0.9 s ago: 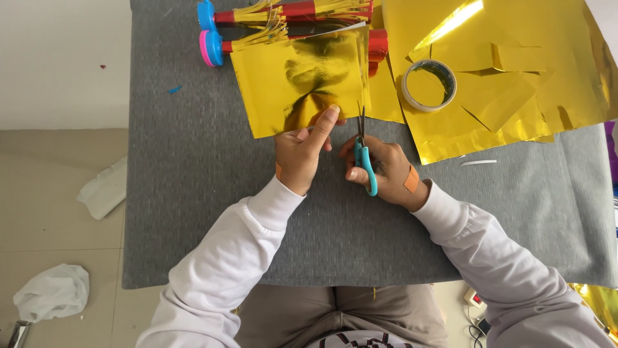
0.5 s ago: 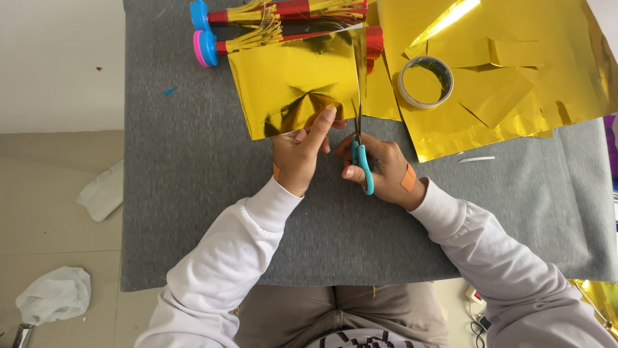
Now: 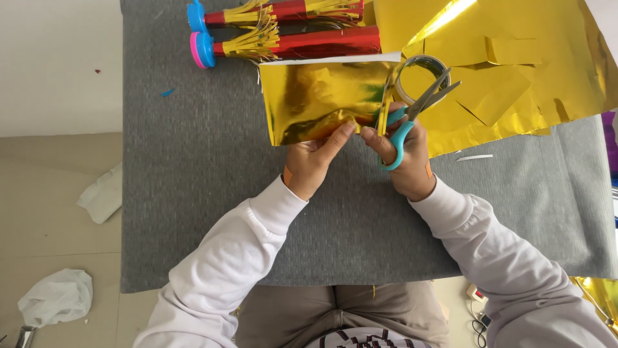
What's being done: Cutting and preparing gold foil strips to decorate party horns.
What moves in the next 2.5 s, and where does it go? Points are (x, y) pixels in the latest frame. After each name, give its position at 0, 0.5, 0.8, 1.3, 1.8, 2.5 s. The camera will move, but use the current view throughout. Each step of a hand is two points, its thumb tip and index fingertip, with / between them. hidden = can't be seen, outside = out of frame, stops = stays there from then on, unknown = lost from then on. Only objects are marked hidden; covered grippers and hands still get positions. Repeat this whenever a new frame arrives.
folded gold foil sheet: (328, 100) (354, 83) (354, 85) (310, 57) stops
teal-handled scissors: (410, 118) (427, 99) (432, 97) (404, 108) (371, 132) (370, 132)
left hand: (356, 122)/(352, 116) (317, 99)/(314, 85) (318, 103)/(289, 49) (293, 91)/(300, 69) (286, 87)/(292, 68) (290, 89)/(299, 72)
right hand: (358, 126)/(366, 108) (379, 111)/(390, 101) (385, 107)/(398, 106) (367, 124)/(369, 111) (351, 157)/(345, 134) (350, 154)/(347, 137)

